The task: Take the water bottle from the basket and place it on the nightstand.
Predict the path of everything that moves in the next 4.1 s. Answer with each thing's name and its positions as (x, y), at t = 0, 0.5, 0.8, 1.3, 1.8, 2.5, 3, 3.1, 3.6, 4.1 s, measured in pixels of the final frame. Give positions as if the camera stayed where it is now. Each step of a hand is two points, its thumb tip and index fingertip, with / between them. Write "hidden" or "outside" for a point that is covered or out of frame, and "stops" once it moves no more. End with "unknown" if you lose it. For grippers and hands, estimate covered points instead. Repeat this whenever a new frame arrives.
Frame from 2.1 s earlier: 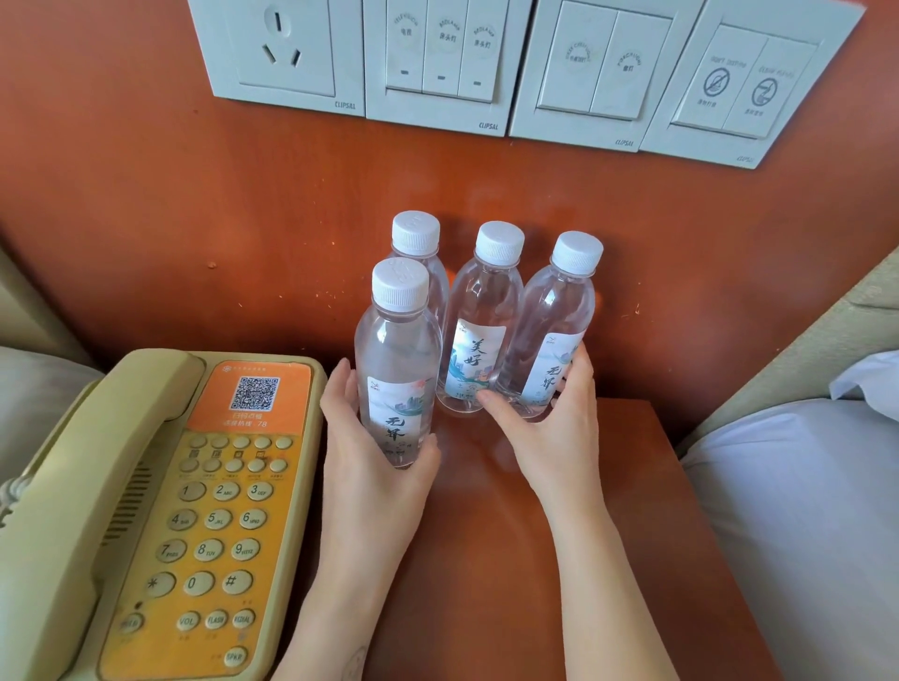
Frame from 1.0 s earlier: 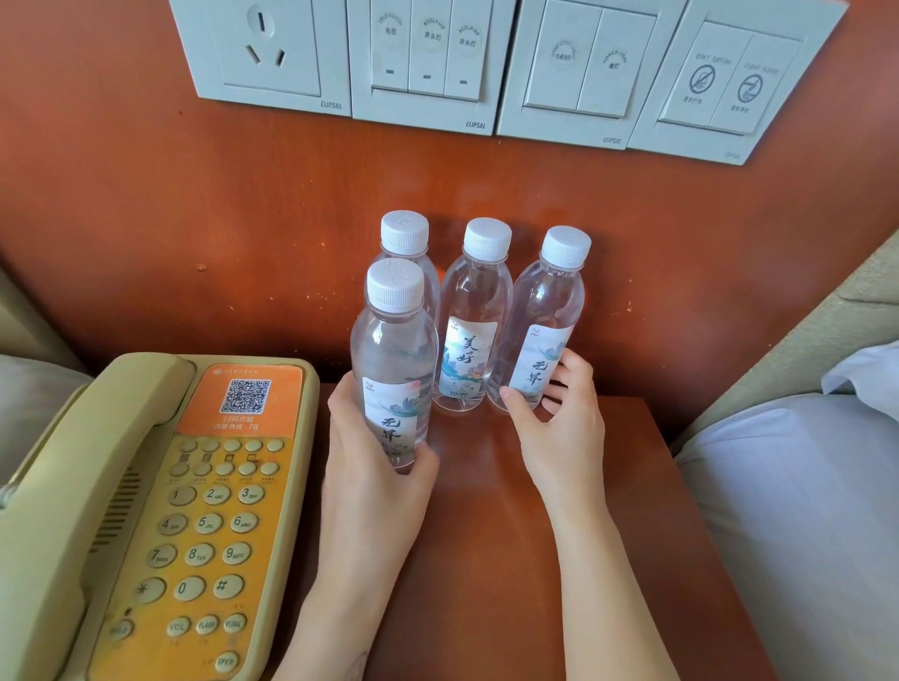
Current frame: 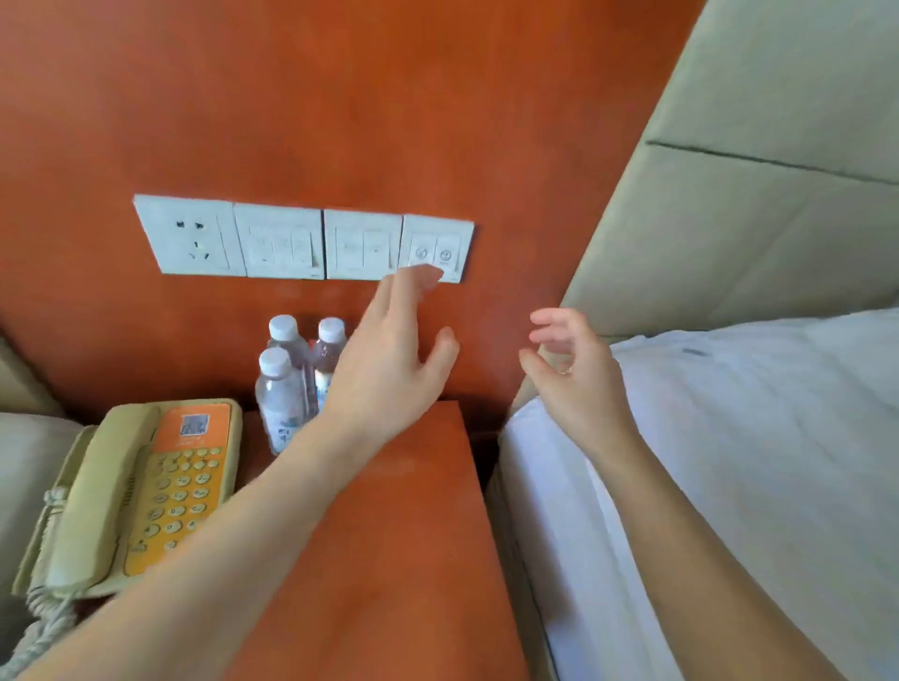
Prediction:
left hand: (443, 327)/(435, 275) outside unknown
right hand: (522, 352)/(526, 320) outside unknown

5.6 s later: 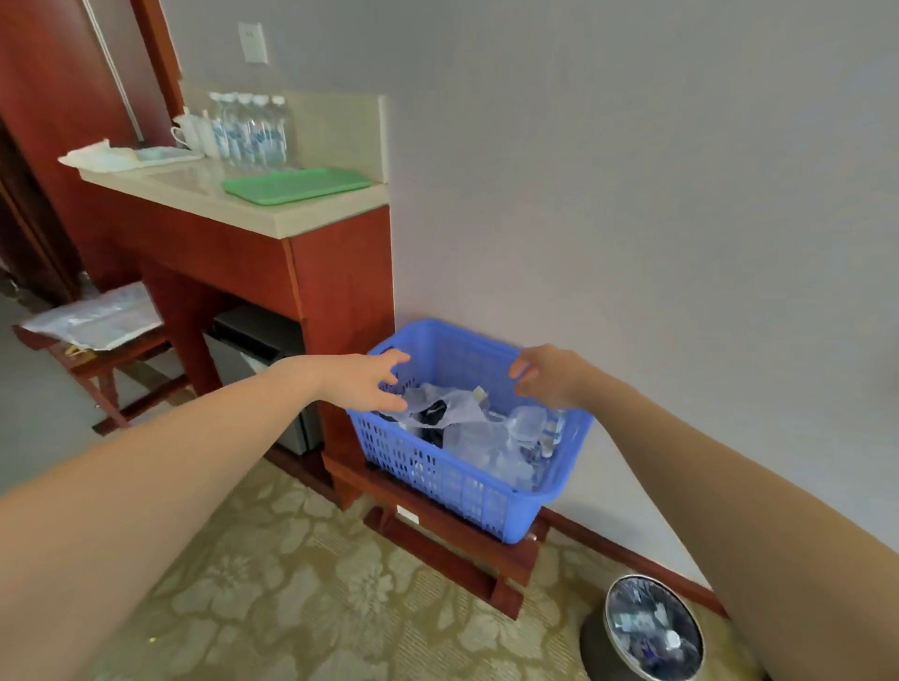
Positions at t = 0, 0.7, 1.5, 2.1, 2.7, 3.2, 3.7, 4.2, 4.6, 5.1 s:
clear water bottle with white cap: hidden hidden hidden hidden (461, 384) (491, 282) (613, 214) outside hidden hidden
clear water bottle with white cap: hidden hidden hidden hidden (486, 448) (527, 285) (692, 247) outside hidden hidden
clear plastic wrapping: (478, 433) (478, 433) (476, 449) (485, 433) (476, 354) (476, 354) (476, 354) hidden hidden hidden
left hand: (407, 400)/(404, 348) (478, 369)/(479, 365) (476, 437)/(490, 437) (473, 440)/(488, 437) (467, 392)/(470, 376) (503, 272)/(495, 270) (637, 178)/(663, 206) outside unknown
right hand: (518, 384)/(512, 374) (517, 373)/(514, 376) (483, 456)/(483, 464) (498, 459)/(506, 461) (475, 434)/(481, 435) (533, 276)/(522, 280) (672, 253)/(710, 232) outside unknown

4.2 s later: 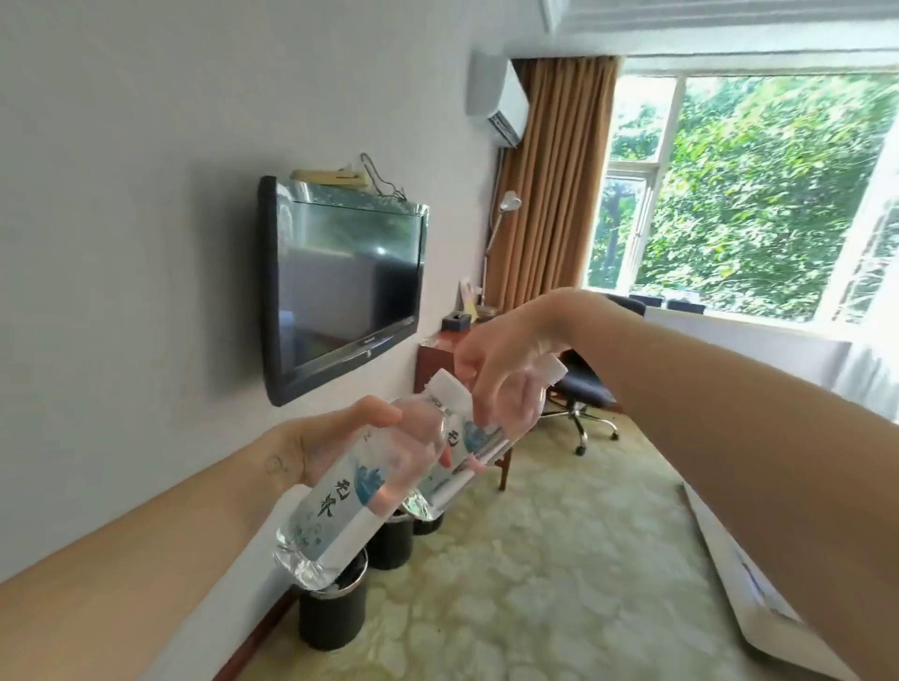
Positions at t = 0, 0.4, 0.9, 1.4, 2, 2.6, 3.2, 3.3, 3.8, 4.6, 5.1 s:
clear water bottle with white cap: (365, 484) (700, 460) outside outside outside outside outside outside outside outside outside
clear water bottle with white cap: (480, 438) (766, 413) outside outside outside outside outside outside outside outside outside
left hand: (409, 431)/(441, 459) (737, 410)/(754, 427) outside outside outside outside outside outside outside outside outside
right hand: (474, 425)/(473, 402) (755, 365)/(772, 337) outside outside outside outside outside outside outside outside outside

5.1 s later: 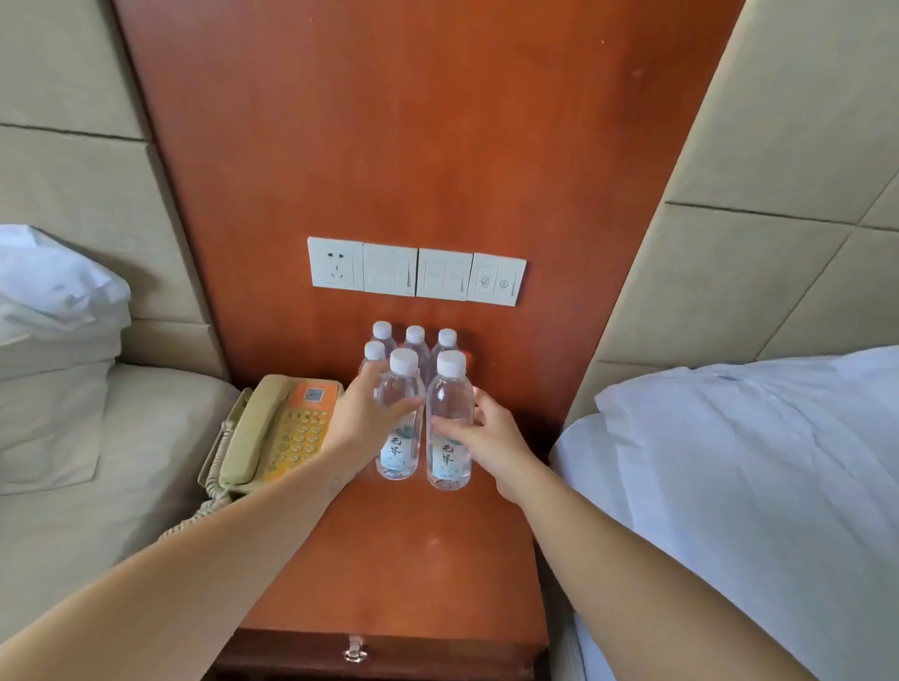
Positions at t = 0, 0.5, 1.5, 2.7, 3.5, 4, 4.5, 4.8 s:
clear water bottle with white cap: (372, 365) (372, 365) (372, 365) (376, 382) (379, 385) (384, 397) (384, 397) hidden
clear water bottle with white cap: (399, 417) (401, 403) (411, 388) (412, 386) (413, 389) (418, 398) stops
clear water bottle with white cap: (449, 423) (434, 417) (442, 394) (444, 393) (446, 392) stops
left hand: (421, 392)/(399, 364) (406, 446)/(385, 414) (418, 428)/(349, 388) (413, 418)/(358, 377) (418, 420)/(360, 373) (421, 441)/(365, 401) (554, 172)/(547, 115) outside
right hand: (428, 418)/(445, 389) (422, 446)/(439, 414) (428, 426)/(470, 386) (416, 424)/(450, 376) (416, 425)/(468, 373) (441, 432)/(486, 400) (645, 288)/(649, 282) outside

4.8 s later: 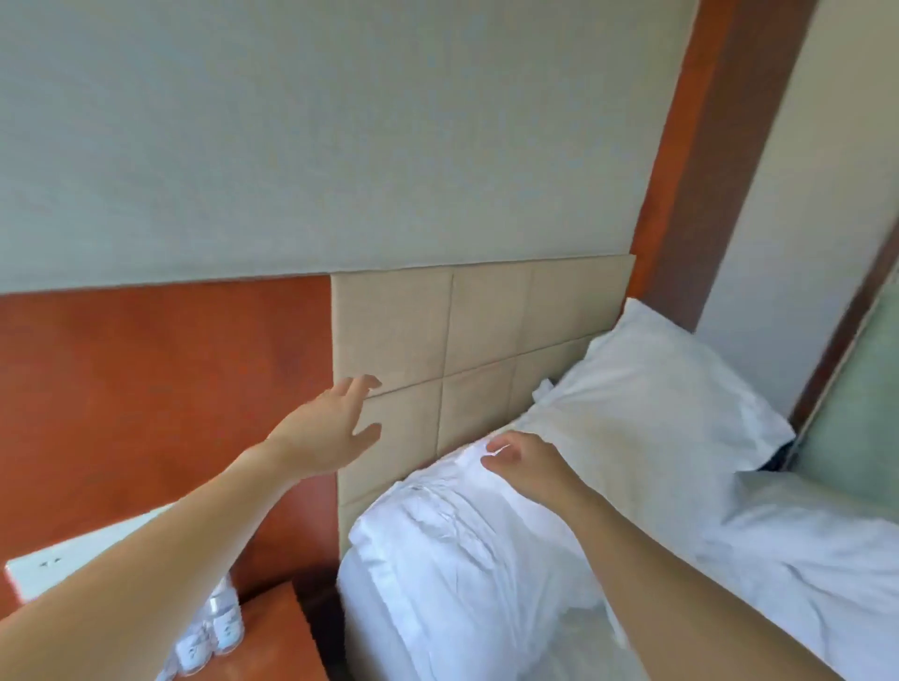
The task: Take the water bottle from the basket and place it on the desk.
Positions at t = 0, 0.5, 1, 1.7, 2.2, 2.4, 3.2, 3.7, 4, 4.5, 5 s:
left hand: (377, 424)/(375, 382) outside unknown
right hand: (482, 459)/(485, 453) outside unknown

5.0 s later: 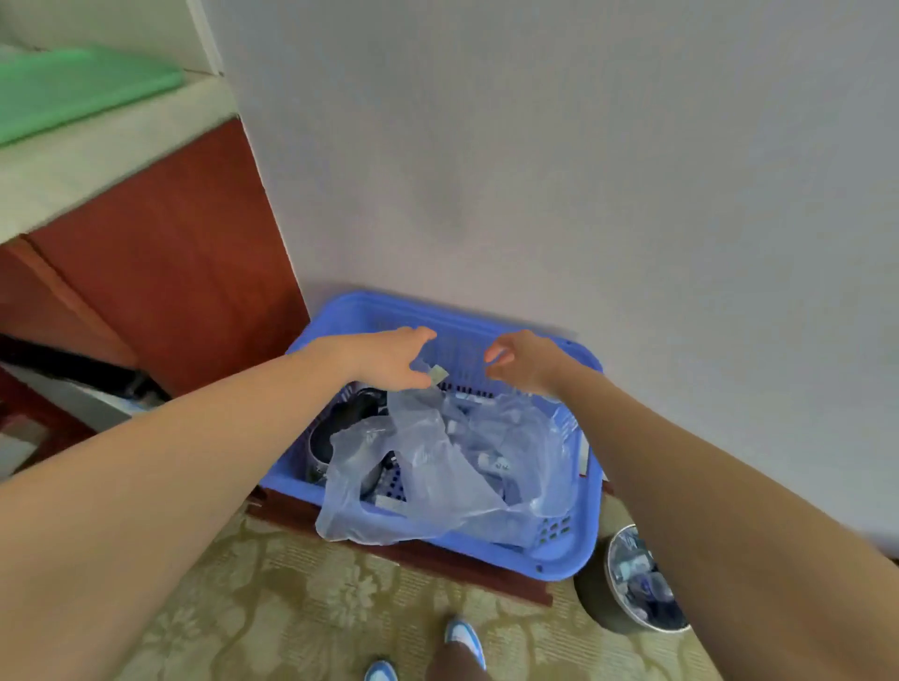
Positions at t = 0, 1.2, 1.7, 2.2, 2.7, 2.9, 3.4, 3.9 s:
clear water bottle with white cap: (544, 391) (544, 391) (544, 400) (473, 332) (447, 352) (453, 346) (488, 361) (538, 294)
clear water bottle with white cap: hidden hidden hidden hidden (452, 464) (455, 440) (447, 415) (488, 336)
left hand: (430, 378)/(428, 328) (465, 475)/(471, 477) (483, 467)/(488, 461) (441, 467)/(451, 449) (440, 452)/(440, 452) (455, 425)/(452, 424) (463, 386)/(461, 378) (503, 289)/(507, 276)
right hand: (489, 371)/(485, 364) (512, 420)/(507, 405) (529, 423)/(523, 413) (450, 363)/(452, 370) (419, 380)/(421, 381) (427, 376)/(431, 375) (491, 338)/(479, 355) (529, 247)/(515, 272)

